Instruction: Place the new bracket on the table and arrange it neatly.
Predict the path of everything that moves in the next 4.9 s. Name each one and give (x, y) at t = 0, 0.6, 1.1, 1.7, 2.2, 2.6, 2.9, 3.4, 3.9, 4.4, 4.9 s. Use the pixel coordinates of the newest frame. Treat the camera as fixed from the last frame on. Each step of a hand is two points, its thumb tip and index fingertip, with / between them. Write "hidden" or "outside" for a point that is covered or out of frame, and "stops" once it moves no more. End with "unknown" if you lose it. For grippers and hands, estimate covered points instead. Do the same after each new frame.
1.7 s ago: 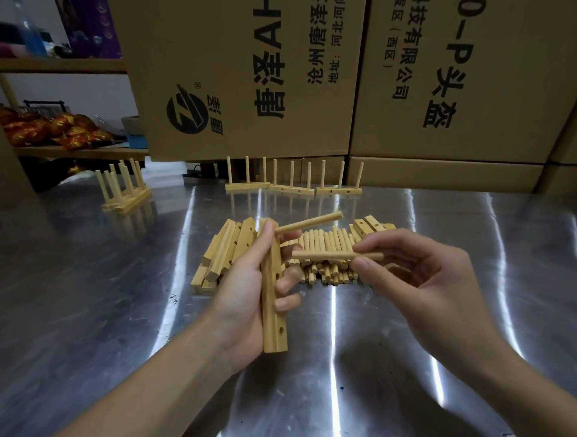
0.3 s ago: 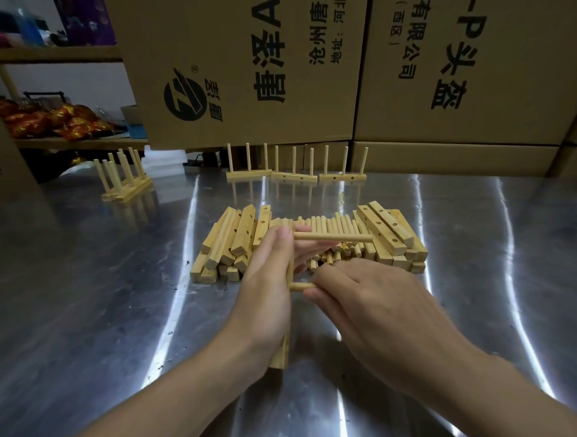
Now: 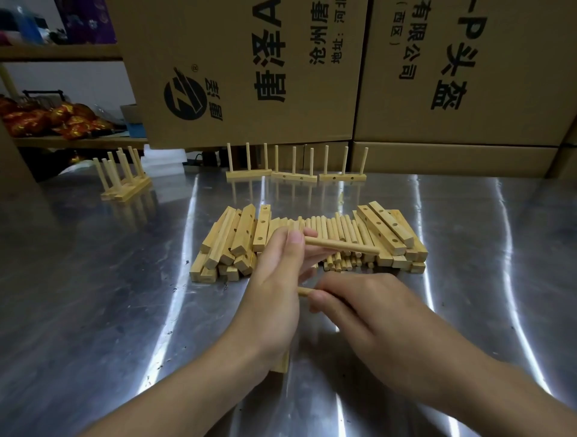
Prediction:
wooden bracket base with end peg: (288, 305) (302, 311) (304, 293) (305, 301) (300, 300) (308, 312) (309, 324) (300, 291) (293, 293) (299, 307) (308, 312)
wooden dowel: (332, 297) (336, 283) (338, 273) (340, 286) (333, 285) (333, 282) (333, 280) (333, 277) (329, 275) (331, 289) (340, 296)
left hand: (292, 231)/(324, 237) (312, 234)/(336, 241) (283, 226)/(321, 226) (291, 233)/(323, 240) (270, 234)/(307, 228) (287, 233)/(312, 234) (292, 225)/(318, 218) (285, 215)/(313, 219) (274, 222)/(306, 227) (275, 234)/(302, 242) (286, 233)/(308, 240)
right hand: (310, 291)/(319, 314) (322, 319)/(313, 314) (311, 281)/(315, 284) (323, 282)/(329, 290) (299, 292)/(313, 296) (314, 303)/(320, 305) (310, 311)/(307, 311) (313, 288)/(323, 278) (323, 288)/(326, 280) (320, 304)/(323, 301) (317, 300)/(326, 306)

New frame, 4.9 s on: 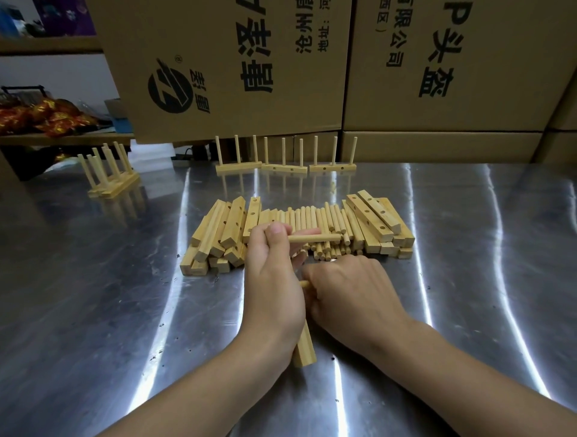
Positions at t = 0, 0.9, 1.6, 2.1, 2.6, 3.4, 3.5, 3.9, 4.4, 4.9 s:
wooden bracket base with end peg: (297, 299) (297, 287) (300, 247) (306, 239) (317, 245) (295, 217) (296, 221) (286, 227) (291, 224) (293, 225)
wooden dowel: (329, 283) (323, 266) (319, 217) (314, 217) (340, 216) (324, 183) (326, 189) (311, 191) (326, 195) (333, 202)
wooden dowel: hidden hidden hidden hidden hidden hidden (372, 235) (356, 220) (346, 230) (348, 246)
left hand: (273, 223)/(296, 229) (273, 216)/(292, 233) (252, 211)/(273, 211) (248, 211)/(270, 204) (293, 225)/(287, 213) (272, 175)/(290, 182) (274, 180)/(290, 189) (270, 188)/(294, 186) (281, 182)/(294, 201) (285, 178)/(306, 183)
right hand: (306, 288)/(315, 294) (328, 272)/(330, 264) (319, 261)/(331, 262) (332, 257)/(333, 239) (341, 262)/(336, 247) (359, 245)/(367, 241) (369, 229)/(374, 229) (391, 206)/(386, 198) (380, 200)/(375, 209) (333, 246)/(320, 235)

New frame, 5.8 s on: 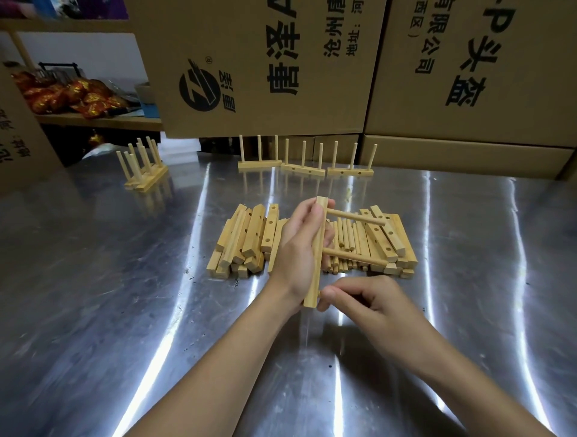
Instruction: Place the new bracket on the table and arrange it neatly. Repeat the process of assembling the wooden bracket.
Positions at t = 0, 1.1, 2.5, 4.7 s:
wooden bracket base with end peg: (316, 252) (318, 233) (357, 222) hidden
wooden dowel: (355, 257) (343, 204) (368, 192) hidden
wooden dowel: (341, 299) (375, 233) (410, 200) hidden
left hand: (314, 205)/(335, 208) (285, 200)/(303, 199) (313, 227)/(322, 219) unknown
right hand: (324, 287)/(320, 308) (348, 260)/(352, 259) (397, 235)/(399, 233) unknown

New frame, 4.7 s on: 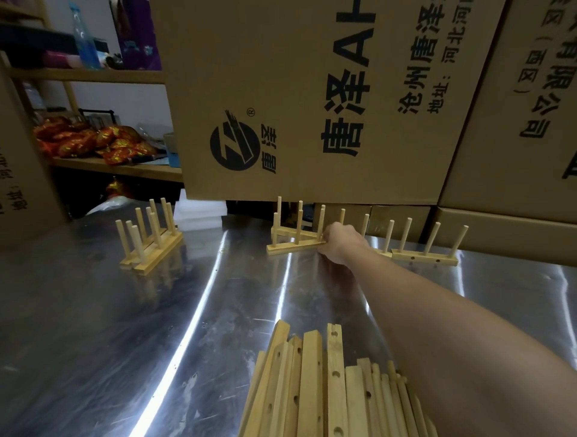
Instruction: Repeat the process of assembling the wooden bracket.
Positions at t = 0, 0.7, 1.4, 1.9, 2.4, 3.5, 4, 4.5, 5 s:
wooden bar with holes: (267, 369) (267, 369) (267, 369) (267, 369) (267, 369) (263, 375) (246, 361) outside outside

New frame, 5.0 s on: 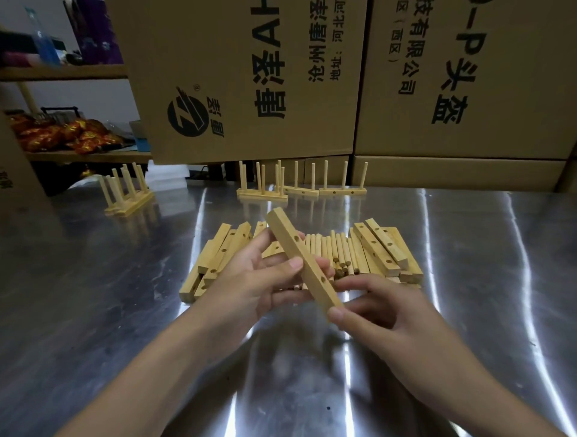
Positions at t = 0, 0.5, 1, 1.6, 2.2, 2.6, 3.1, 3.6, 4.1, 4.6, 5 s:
wooden bar with holes: (305, 262) (333, 272) (331, 317) (330, 318) (327, 318) (330, 300) (309, 297) (310, 300) (303, 308) (299, 311) (288, 322)
wooden dowel: hidden hidden hidden hidden (291, 252) (321, 231) (340, 245) (341, 247) (342, 251) (342, 263) (339, 274)
left hand: (299, 263)/(303, 237) (299, 286)/(301, 261) (298, 324)/(299, 304) (256, 273)/(254, 289) (297, 329)/(289, 309) (293, 285)/(291, 277) (281, 256)/(295, 240) (280, 255)/(298, 233) (284, 259)/(301, 238) (286, 262)/(302, 239) (299, 263)/(305, 246)
right hand: (329, 310)/(329, 290) (377, 289)/(379, 264) (372, 321)/(369, 310) (350, 284)/(350, 283) (281, 263)/(278, 250) (352, 233)/(351, 220) (382, 252)/(380, 232) (381, 254)/(382, 234) (383, 257)/(378, 237) (356, 271)/(352, 259) (349, 277)/(340, 272)

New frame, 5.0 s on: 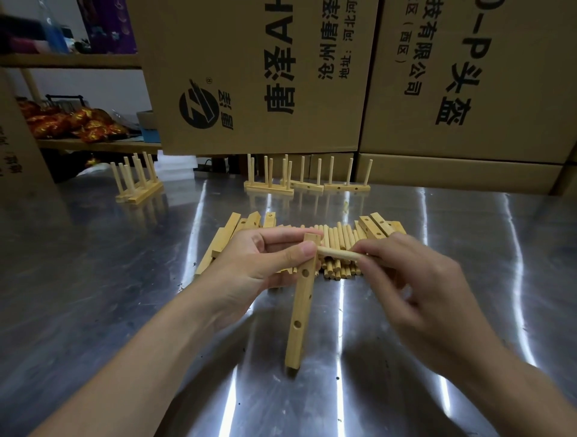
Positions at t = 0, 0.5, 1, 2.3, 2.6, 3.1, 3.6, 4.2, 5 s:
wooden bar with holes: (303, 300) (300, 299) (297, 300) (345, 276) (335, 305) stops
wooden dowel: (352, 256) (358, 275) (352, 276) (314, 233) (298, 280) stops
wooden dowel: hidden hidden hidden hidden hidden hidden (341, 241) (349, 231) (339, 259)
left hand: (316, 245)/(319, 232) (332, 250)/(341, 236) (333, 248)/(342, 236) (304, 269)/(307, 255) (303, 313)/(297, 302) (302, 316)/(294, 304) (300, 314)/(293, 301) (318, 249)/(311, 227) (317, 239)/(319, 225)
right hand: (362, 259)/(352, 255) (351, 257)/(343, 300) (352, 256)/(335, 289) (353, 287)/(351, 269) (360, 301)/(344, 283) (366, 278)/(355, 268) (331, 244)/(339, 245) (388, 244)/(386, 230) (341, 280)/(338, 276)

